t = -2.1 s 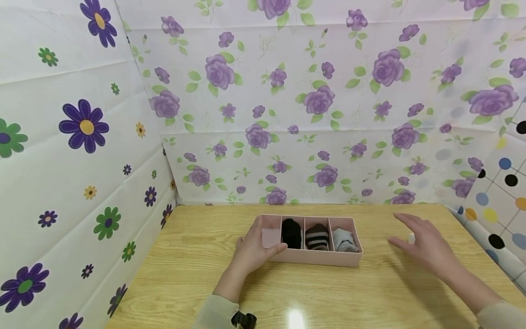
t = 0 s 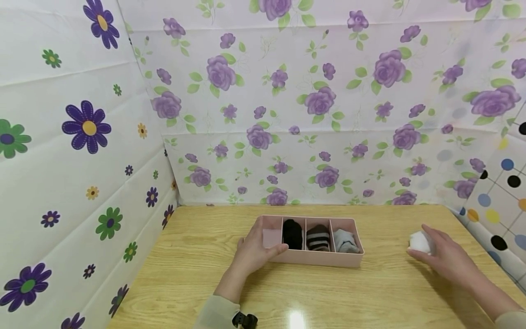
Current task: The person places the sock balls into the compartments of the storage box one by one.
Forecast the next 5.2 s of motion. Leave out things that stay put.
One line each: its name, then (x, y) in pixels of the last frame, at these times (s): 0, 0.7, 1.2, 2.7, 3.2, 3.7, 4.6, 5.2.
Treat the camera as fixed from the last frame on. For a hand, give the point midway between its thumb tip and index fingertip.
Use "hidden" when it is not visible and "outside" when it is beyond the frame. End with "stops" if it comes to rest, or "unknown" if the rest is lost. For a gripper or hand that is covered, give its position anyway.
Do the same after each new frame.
white sock ball: (422, 244) (422, 244) (422, 245) (394, 225) (369, 218) (344, 216) (303, 218) (285, 222)
right hand: (409, 235) (410, 236) (410, 239) (382, 221) (359, 214) (336, 212) (296, 214) (279, 217)

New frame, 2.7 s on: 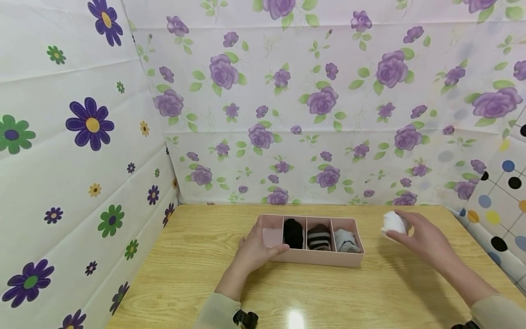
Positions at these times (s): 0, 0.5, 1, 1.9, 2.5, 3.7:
white sock ball: (395, 225) (370, 218) (345, 216) (305, 218) (287, 221) (272, 238)
right hand: (383, 221) (360, 214) (337, 211) (297, 213) (280, 216) (281, 218)

